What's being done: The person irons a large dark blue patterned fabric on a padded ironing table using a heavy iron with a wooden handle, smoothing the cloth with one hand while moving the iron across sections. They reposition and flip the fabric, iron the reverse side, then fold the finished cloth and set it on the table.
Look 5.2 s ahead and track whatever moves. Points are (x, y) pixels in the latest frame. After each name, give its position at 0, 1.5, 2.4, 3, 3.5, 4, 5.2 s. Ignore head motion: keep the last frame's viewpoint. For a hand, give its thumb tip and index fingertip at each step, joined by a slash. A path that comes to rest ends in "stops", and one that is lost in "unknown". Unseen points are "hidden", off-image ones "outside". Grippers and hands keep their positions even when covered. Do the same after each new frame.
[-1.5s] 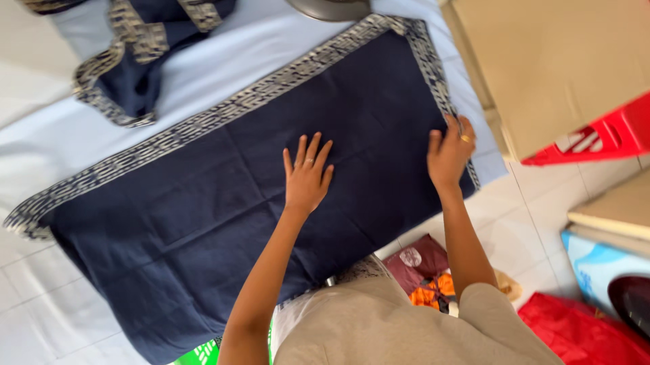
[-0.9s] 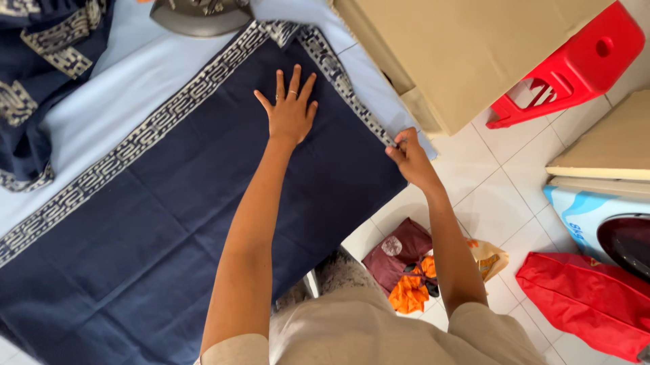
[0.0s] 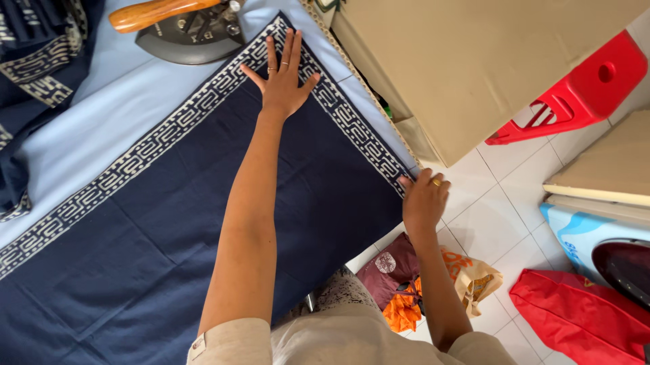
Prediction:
navy cloth with patterned border: (188, 218) (169, 252) (103, 307) (102, 307) (175, 254) stops
heavy iron with wooden handle and yellow cord: (188, 30) (188, 30) (188, 30) (188, 30) (188, 30) (188, 30) (188, 166)
left hand: (318, 77)/(298, 36) outside outside outside (91, 345)/(58, 340) (149, 253)/(110, 252) (142, 245)/(113, 240)
right hand: (403, 178)/(423, 177) (66, 311)/(31, 296) outside outside (150, 246)/(137, 220) (243, 103)/(247, 71) (186, 162)/(174, 139)

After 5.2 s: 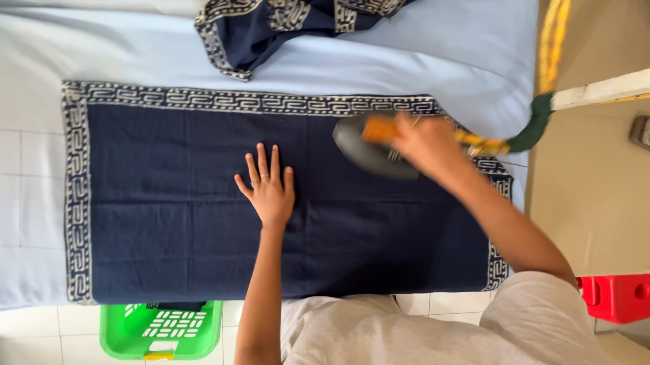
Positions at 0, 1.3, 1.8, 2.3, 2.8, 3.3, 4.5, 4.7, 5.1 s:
heavy iron with wooden handle and yellow cord: (380, 144) (273, 181) (231, 229) (202, 108) (156, 254) (134, 177) (287, 243) (320, 186) (357, 115)
left hand: (287, 169)/(271, 148) (153, 237)/(134, 218) (132, 236)/(116, 217) (120, 241)/(108, 223) (54, 257)/(57, 241) (66, 246)/(61, 235) (221, 198)/(212, 175) (247, 203)/(237, 178) (245, 203)/(236, 177)
right hand: (392, 143)/(402, 123) (269, 191)/(271, 181) (226, 231)/(225, 225) (176, 91)/(177, 82) (144, 264)/(138, 258) (111, 160)/(111, 156) (293, 251)/(289, 237) (322, 186)/(330, 168) (362, 101)/(372, 96)

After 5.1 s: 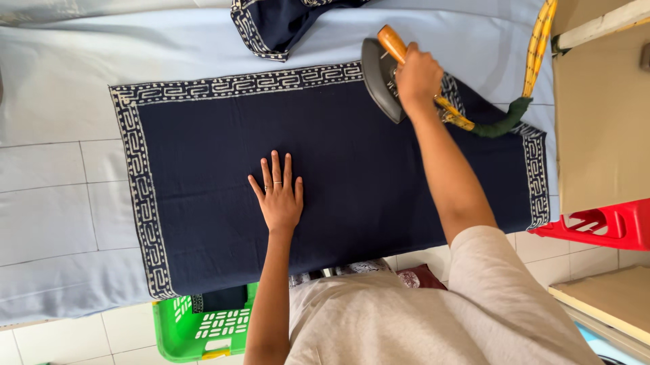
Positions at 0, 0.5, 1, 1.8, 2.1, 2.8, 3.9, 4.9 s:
navy cloth with patterned border: (330, 177) (330, 177) (330, 177) (330, 177) (330, 177) (362, 149) (372, 130) (335, 168)
heavy iron with wooden handle and yellow cord: (391, 77) (396, 205) (447, 146) (458, 134) (471, 194) (502, 136) (512, 79) (506, 194)
left hand: (298, 178)/(286, 155) (322, 172)/(311, 150) (343, 170)/(336, 147) (340, 167)/(333, 146) (345, 161)/(339, 144) (492, 80)/(515, 48) (551, 12)/(556, 6) (369, 180)/(369, 156)
right hand: (400, 60)/(409, 54) (398, 208)/(407, 192) (455, 140)/(468, 126) (466, 127)/(475, 119) (474, 194)/(485, 185) (508, 136)/(514, 129) (518, 74)/(527, 67) (512, 203)/(515, 186)

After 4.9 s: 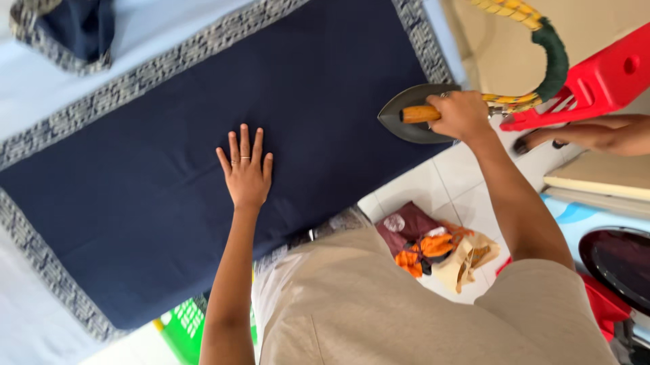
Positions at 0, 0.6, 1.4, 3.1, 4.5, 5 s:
navy cloth with patterned border: (223, 142) (223, 142) (223, 142) (223, 142) (177, 188) (152, 197)
heavy iron with wooden handle and yellow cord: (421, 114) (242, 226) (185, 265) outside outside outside
left hand: (269, 155)/(258, 130) (161, 259)/(141, 245) (93, 293)/(89, 279) (255, 119)/(240, 97) outside outside
right hand: (431, 122)/(428, 101) (263, 226)/(256, 217) (197, 259)/(196, 253) outside (78, 147)/(88, 146) (15, 159)/outside

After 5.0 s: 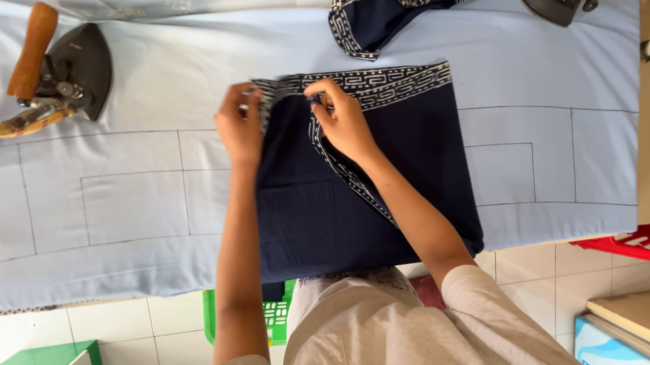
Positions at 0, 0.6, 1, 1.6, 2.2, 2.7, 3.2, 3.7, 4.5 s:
navy cloth with patterned border: (361, 177) (374, 219) (425, 260) (444, 269) (419, 292) (511, 336) (509, 310) (489, 287) (510, 267)
left hand: (257, 93)/(253, 90) (332, 164)/(328, 152) (411, 231)/(410, 216) (464, 297)/(459, 298) outside outside (336, 324)/(331, 327) (325, 311)/(321, 311) (344, 298)/(344, 298)
right hand: (312, 105)/(309, 89) (335, 160)/(340, 153) (416, 224)/(425, 213) (455, 240)/(453, 223) (539, 178)/(527, 171) outside outside outside outside

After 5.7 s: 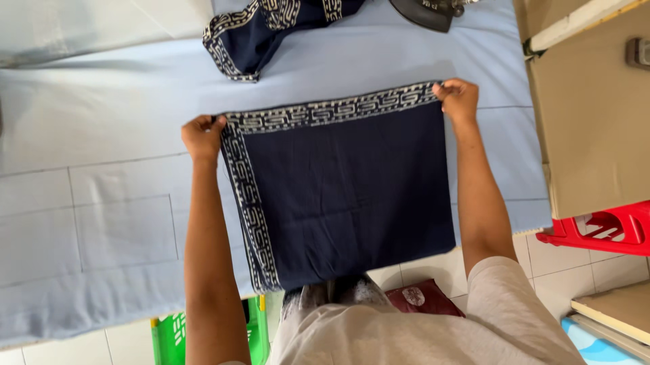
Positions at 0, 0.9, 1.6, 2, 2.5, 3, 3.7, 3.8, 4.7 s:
navy cloth with patterned border: (340, 188) (342, 172) (347, 168) (346, 167) (347, 172) (344, 183) (344, 187) (344, 186) (341, 182)
left hand: (225, 114)/(217, 119) (236, 139)/(215, 131) (266, 222)/(259, 227) (256, 239)/(252, 244) (258, 250)/(254, 259) (250, 267)/(248, 274) (254, 275)/(251, 280) (253, 277)/(251, 282) (315, 236)/(304, 215)
right hand: (429, 80)/(436, 87) (424, 89)/(438, 83) (440, 182)/(449, 182) (446, 193)/(450, 199) (450, 209)/(454, 213) (449, 219)/(453, 219) (454, 225)/(456, 225) (456, 224)/(457, 225) (365, 234)/(365, 214)

